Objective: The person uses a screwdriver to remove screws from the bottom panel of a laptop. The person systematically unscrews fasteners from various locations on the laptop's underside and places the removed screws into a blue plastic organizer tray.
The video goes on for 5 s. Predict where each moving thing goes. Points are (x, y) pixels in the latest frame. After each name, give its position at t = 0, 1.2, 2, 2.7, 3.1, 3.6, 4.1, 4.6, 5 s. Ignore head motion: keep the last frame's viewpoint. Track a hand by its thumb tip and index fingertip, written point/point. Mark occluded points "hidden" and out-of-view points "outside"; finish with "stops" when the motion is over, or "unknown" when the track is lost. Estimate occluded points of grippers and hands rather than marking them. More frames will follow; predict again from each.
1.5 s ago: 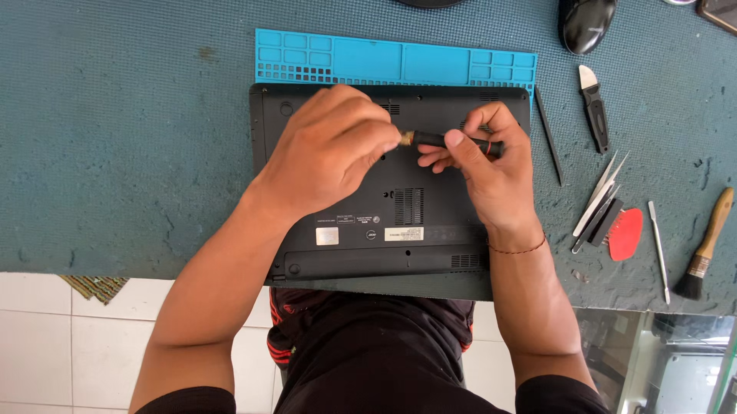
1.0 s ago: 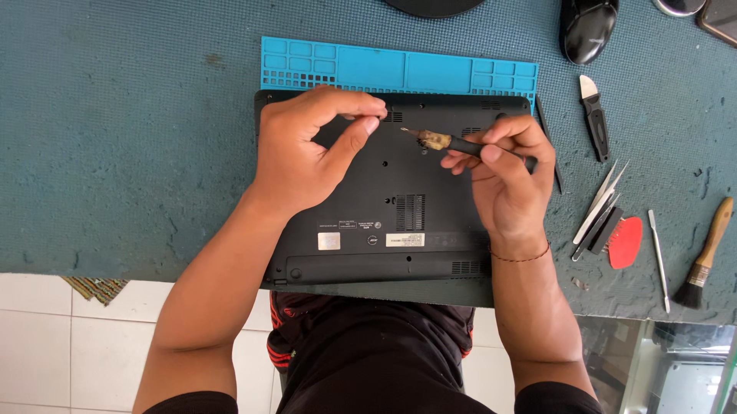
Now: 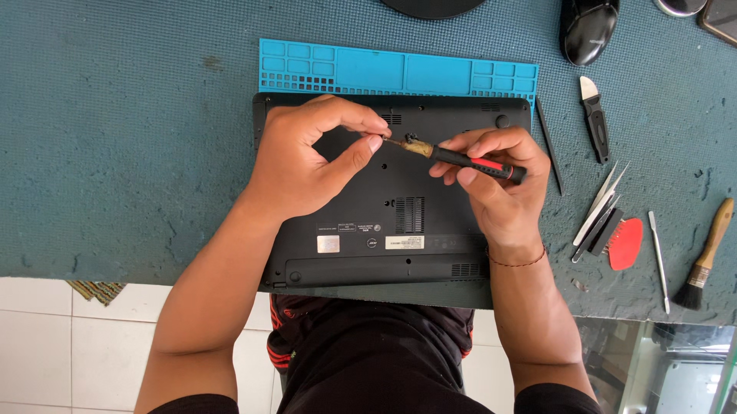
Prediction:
black and red precision screwdriver: (458, 159) (475, 163) (572, 128) (642, 118) (614, 104) (599, 103) (589, 91) (589, 101) (581, 103)
left hand: (378, 134)/(380, 132) (398, 172)/(399, 112) (364, 219)/(282, 147) (368, 210)/(302, 125) (511, 272)/(510, 199) (518, 270)/(508, 200) (518, 270)/(510, 198) (516, 270)/(510, 198) (515, 270)/(539, 227)
right hand: (462, 169)/(475, 154) (468, 167)/(477, 152) (586, 109)/(564, 102) (661, 105)/(629, 114) (605, 99)/(613, 81) (580, 100)/(595, 78) (568, 94)/(601, 53) (588, 103)/(602, 72) (575, 105)/(596, 75)

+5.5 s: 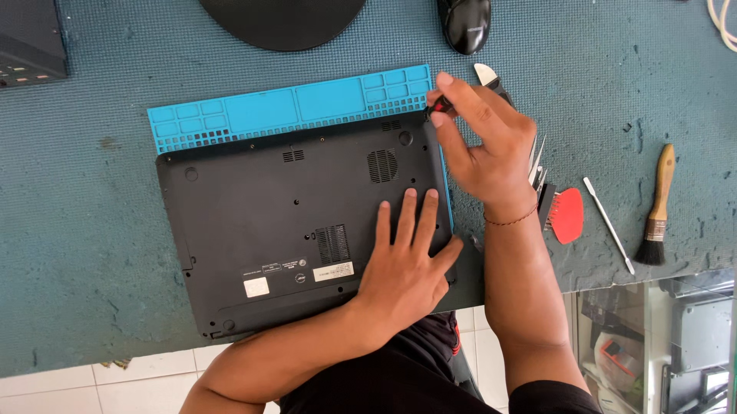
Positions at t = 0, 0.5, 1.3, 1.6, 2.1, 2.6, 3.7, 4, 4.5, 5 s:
black and red precision screwdriver: (441, 105) (461, 107) (460, 108) (461, 110) (458, 108) (453, 111) (451, 111) (457, 108) stops
left hand: (437, 270)/(452, 242) (459, 290)/(454, 247) (451, 298)/(458, 242) stops
right hand: (442, 107)/(443, 81) (452, 103)/(464, 81) (468, 106)/(473, 76) (471, 114)/(472, 74) (463, 110)/(464, 72) (469, 114)/(457, 80) (466, 109)/(453, 79) (456, 110)/(460, 73) (451, 111)/(459, 78) (453, 110)/(463, 72)

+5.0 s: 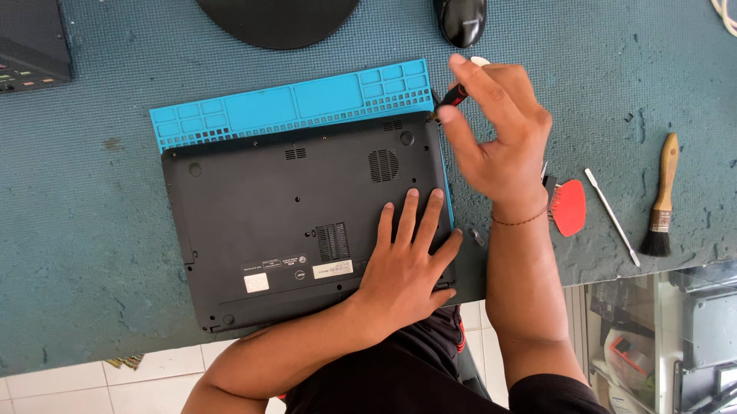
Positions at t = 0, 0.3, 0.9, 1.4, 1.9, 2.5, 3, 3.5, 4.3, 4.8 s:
right hand: (447, 100)/(455, 62) (447, 100)/(446, 74) (444, 91)/(457, 71) (436, 101)/(450, 81) (452, 92)/(449, 72) (440, 98)/(441, 78) (438, 100)/(452, 72) (443, 97)/(449, 73) (451, 103)/(454, 59) (450, 105)/(451, 66)

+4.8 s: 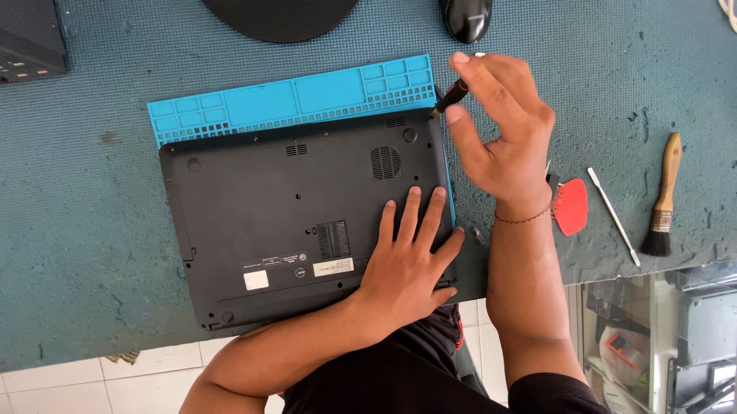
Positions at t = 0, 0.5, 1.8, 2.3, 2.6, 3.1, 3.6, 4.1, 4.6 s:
black and red precision screwdriver: (454, 94) (455, 94) (456, 96) (455, 95) (452, 96) (462, 95) (395, 146) (401, 150) (412, 145)
left hand: (450, 290)/(458, 232) (451, 289)/(458, 232) (451, 290)/(459, 232) (451, 290)/(459, 232) (452, 290)/(458, 232) (457, 296)/(465, 228) (364, 197)/(360, 182) (357, 213)/(359, 213) (336, 201)/(329, 221)
right hand: (455, 102)/(457, 62) (465, 96)/(460, 59) (453, 93)/(457, 68) (462, 92)/(462, 63) (458, 94)/(457, 65) (473, 95)/(485, 61) (410, 130)/(425, 93) (422, 131)/(437, 104) (448, 122)/(460, 91)

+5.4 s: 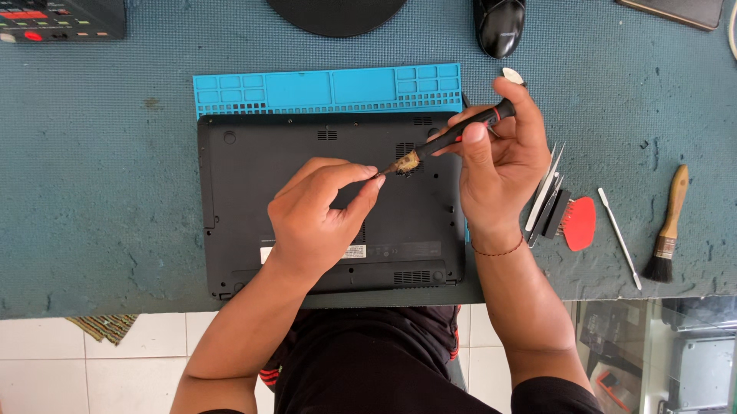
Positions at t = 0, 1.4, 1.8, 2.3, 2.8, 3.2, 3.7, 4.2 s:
black and red precision screwdriver: (447, 138) (361, 98) (352, 105) stops
left hand: (377, 173)/(370, 172) (295, 186)/(289, 123) stops
right hand: (480, 125)/(506, 86) (369, 100)/(368, 57) (360, 108)/(351, 77) (362, 106)/(356, 69) (366, 106)/(356, 64) (360, 109)/(357, 73) (360, 105)/(352, 72) (362, 110)/(348, 74)

